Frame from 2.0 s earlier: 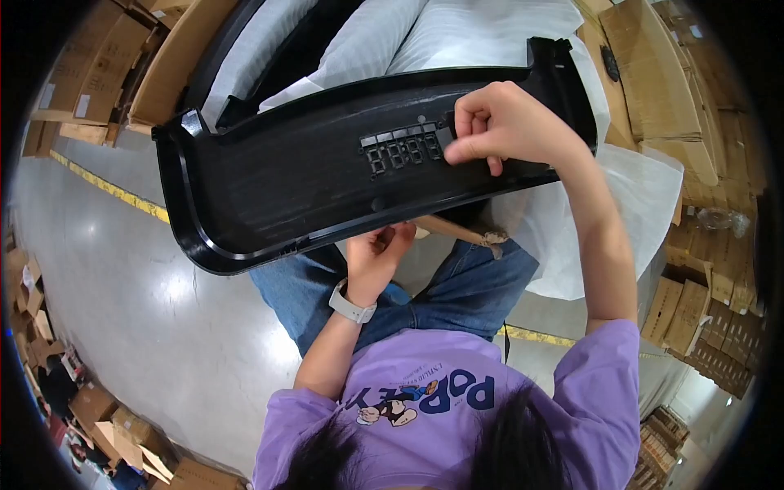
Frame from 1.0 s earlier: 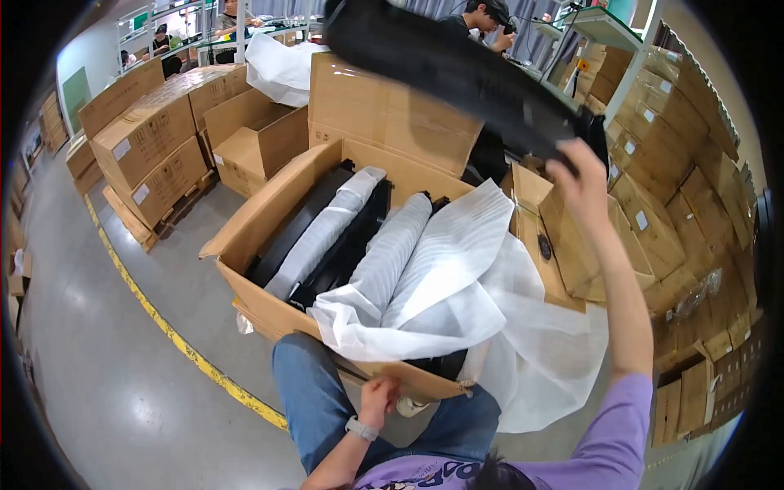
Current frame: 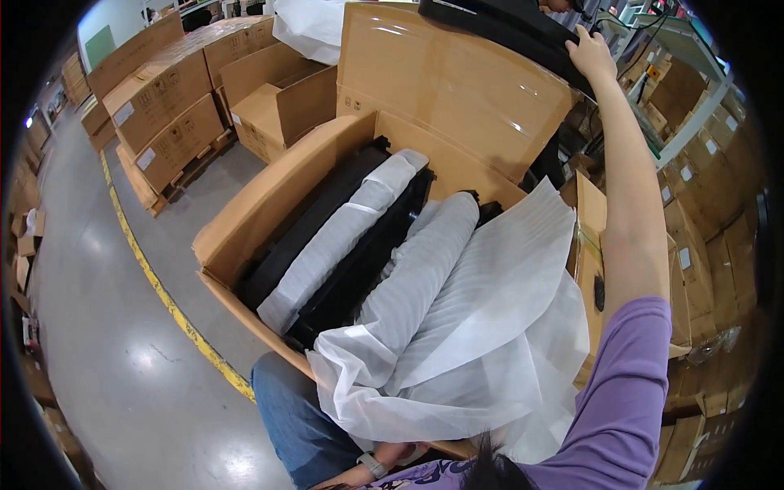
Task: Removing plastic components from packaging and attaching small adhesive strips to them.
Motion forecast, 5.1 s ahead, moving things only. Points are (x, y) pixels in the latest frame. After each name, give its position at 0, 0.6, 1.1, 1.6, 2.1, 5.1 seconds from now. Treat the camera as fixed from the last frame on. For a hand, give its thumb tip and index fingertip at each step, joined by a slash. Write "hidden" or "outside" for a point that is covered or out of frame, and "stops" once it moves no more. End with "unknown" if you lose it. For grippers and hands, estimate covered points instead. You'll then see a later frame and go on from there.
black plastic panel: (508, 27) (552, 54) hidden hidden hidden hidden
white foam wrapping sheets: (441, 312) (440, 332) (450, 330) (480, 324) (493, 363) hidden
left hand: (419, 435)/(421, 438) (426, 437)/(430, 437) (421, 435)/(426, 441) (419, 434)/(423, 442) (422, 438)/(424, 448) outside/(435, 481)
right hand: (576, 41)/(579, 21) (397, 331)/(385, 279) (421, 319)/(419, 312) (548, 241)/(546, 236) (565, 363)/(559, 357) unknown

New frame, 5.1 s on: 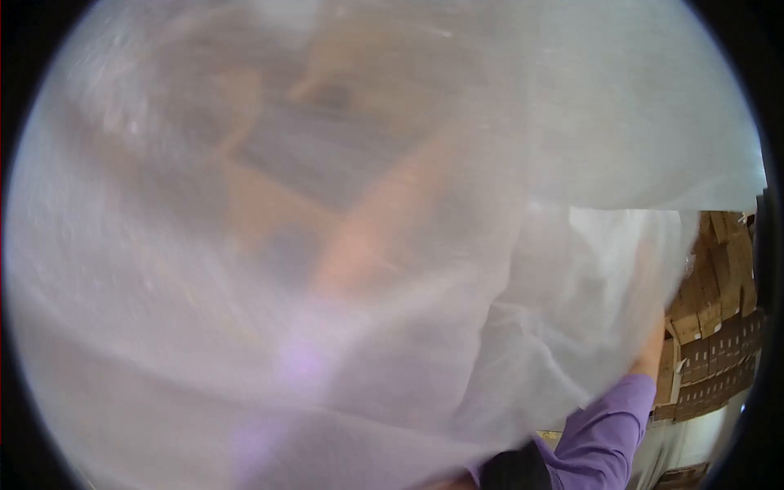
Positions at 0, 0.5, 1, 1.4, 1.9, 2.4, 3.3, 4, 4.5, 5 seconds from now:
white foam wrapping sheets: hidden hidden (540, 362) (480, 327) (479, 364) stops
black plastic panel: (333, 130) (333, 130) (333, 130) (333, 130) (379, 194) (378, 127) (400, 216) (399, 219) (392, 222) (374, 222)
small open cardboard box: (567, 181) (567, 181) (567, 181) (567, 181) (567, 181) (567, 181) (571, 186) (562, 191) (554, 184) (554, 191)
left hand: (412, 232)/(414, 216) (433, 124)/(425, 122) (398, 175)/(394, 179) (366, 228)/(367, 238) (358, 257)/(367, 270) (343, 185)/(333, 160) (382, 258)/(377, 249) (398, 242)/(392, 244) (393, 242)/(388, 245) (422, 239)/(422, 234)

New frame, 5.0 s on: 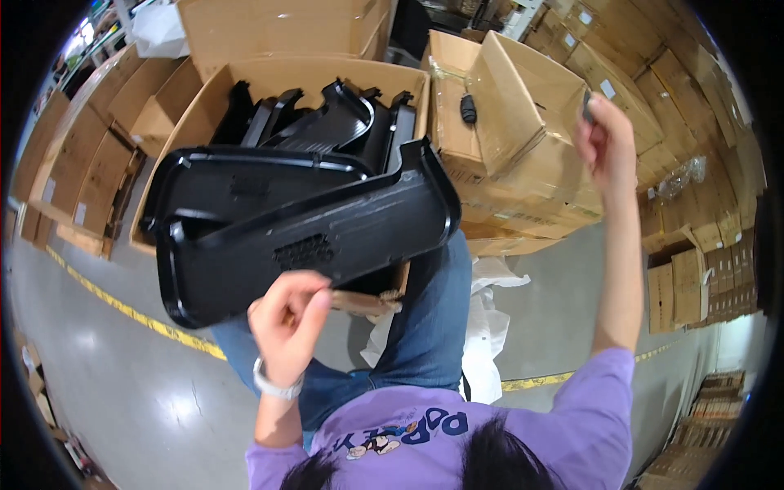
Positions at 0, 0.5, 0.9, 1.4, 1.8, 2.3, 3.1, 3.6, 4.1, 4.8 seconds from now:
black plastic panel: (309, 245) (309, 245) (309, 245) (309, 245) (309, 245) (309, 245) (309, 245) (309, 245) (309, 245) (290, 252)
small dark adhesive strip: (587, 107) (325, 347) (311, 334) (304, 312) (305, 312) (361, 250) (332, 238) (335, 238) (339, 242) (332, 240)
yellow backing paper scraps: hidden (280, 375) (273, 359) (278, 333) (277, 335) (282, 329) hidden hidden (324, 328) hidden
left hand: (325, 294)/(322, 289) (320, 359)/(307, 348) (307, 339)/(297, 331) (296, 320)/(293, 323) (310, 320)/(303, 318) (291, 324)/(285, 329) (320, 331)/(311, 328) (323, 327)/(314, 328) (331, 332)/(320, 332) (340, 325)/(325, 328)
right hand: (593, 101)/(589, 119) (320, 338)/(334, 357) (307, 323)/(311, 348) (322, 297)/(316, 312) (311, 322)/(303, 299) (360, 248)/(357, 248) (341, 233)/(344, 231) (341, 235)/(349, 235) (346, 245)/(352, 246) (372, 272)/(384, 255)

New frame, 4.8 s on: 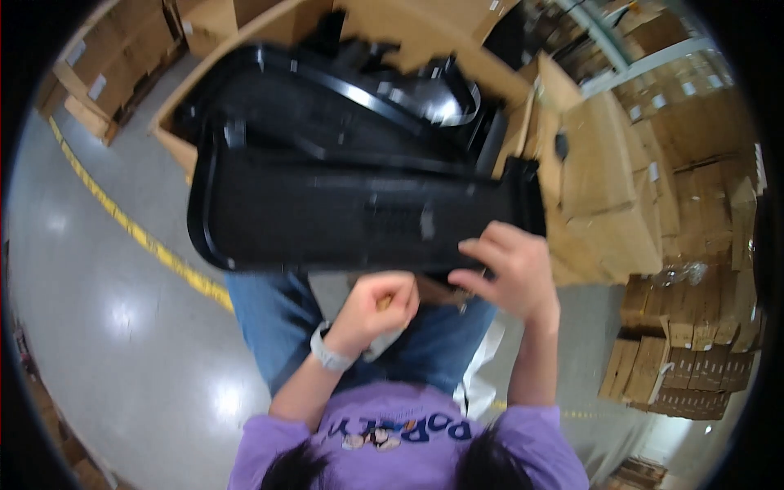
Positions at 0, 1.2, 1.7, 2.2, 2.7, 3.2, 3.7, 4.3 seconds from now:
black plastic panel: (368, 214) outside hidden hidden hidden hidden hidden hidden
black plastic panel: (318, 116) (318, 116) (318, 116) (325, 127) (466, 56) (393, 215) (382, 188) (382, 188)
small dark adhesive strip: hidden hidden hidden hidden hidden hidden (441, 257) (398, 257)
left hand: (414, 316)/(393, 315) (448, 305)/(452, 312) (448, 343)/(453, 340) (460, 331)/(440, 347) (452, 319)/(437, 303) (250, 274)/(264, 299) (229, 239)/(236, 239) (402, 268)/(397, 257)
right hand: (462, 271)/(478, 258) outside outside (395, 120)/(410, 108) (501, 66)/(519, 81) (423, 276)/(420, 279) (447, 252)/(439, 230) (414, 248)/(407, 218)

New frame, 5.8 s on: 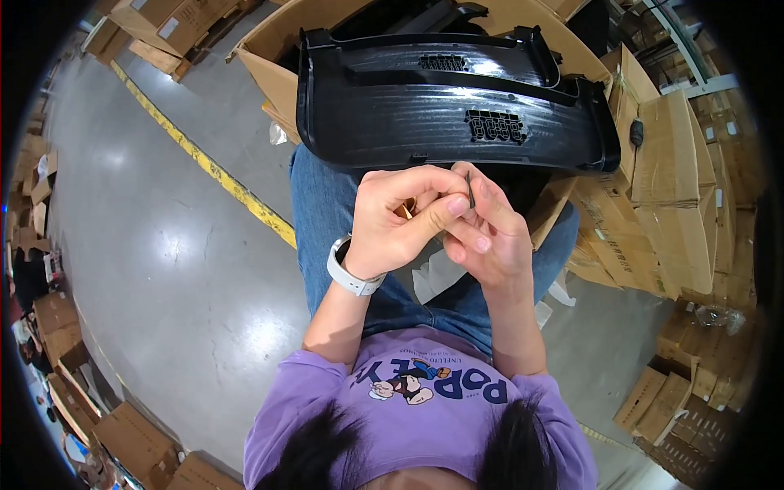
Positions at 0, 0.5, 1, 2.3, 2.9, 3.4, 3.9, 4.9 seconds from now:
small dark adhesive strip: (470, 191) (459, 183) (456, 189) (503, 172) (528, 133) (523, 132) (523, 132) (507, 142)
left hand: (465, 202)/(464, 189) (451, 193)/(447, 189) (448, 199)/(443, 196) (471, 199)/(464, 212) (463, 181)/(463, 208) (460, 182)/(460, 208) (460, 180)/(459, 208) (420, 178)/(431, 215)
right hand: (486, 176)/(455, 175) (460, 184)/(473, 159) (461, 194)/(455, 181) (507, 178)/(508, 175) (532, 127)/(530, 116) (525, 126)/(527, 118) (523, 124)/(529, 121) (592, 202)/(604, 189)

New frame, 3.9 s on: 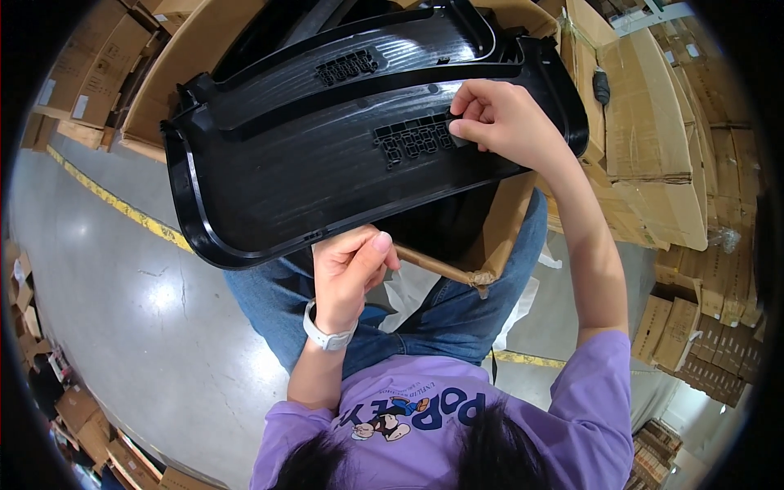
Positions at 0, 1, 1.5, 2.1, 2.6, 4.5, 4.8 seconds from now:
small dark adhesive strip: (457, 132) (439, 150) hidden hidden hidden hidden hidden
small dark adhesive strip: hidden hidden hidden hidden hidden (665, 125) (691, 142)
left hand: (382, 237)/(392, 265) (335, 251)/(361, 285) (345, 242)/(363, 279) (366, 254)/(374, 288) (378, 246)/(394, 277) (470, 331)/(459, 332) (463, 324)/(455, 328)
right hand: (454, 123)/(462, 115) (560, 197)/(572, 181) (683, 34)/(691, 39) unknown

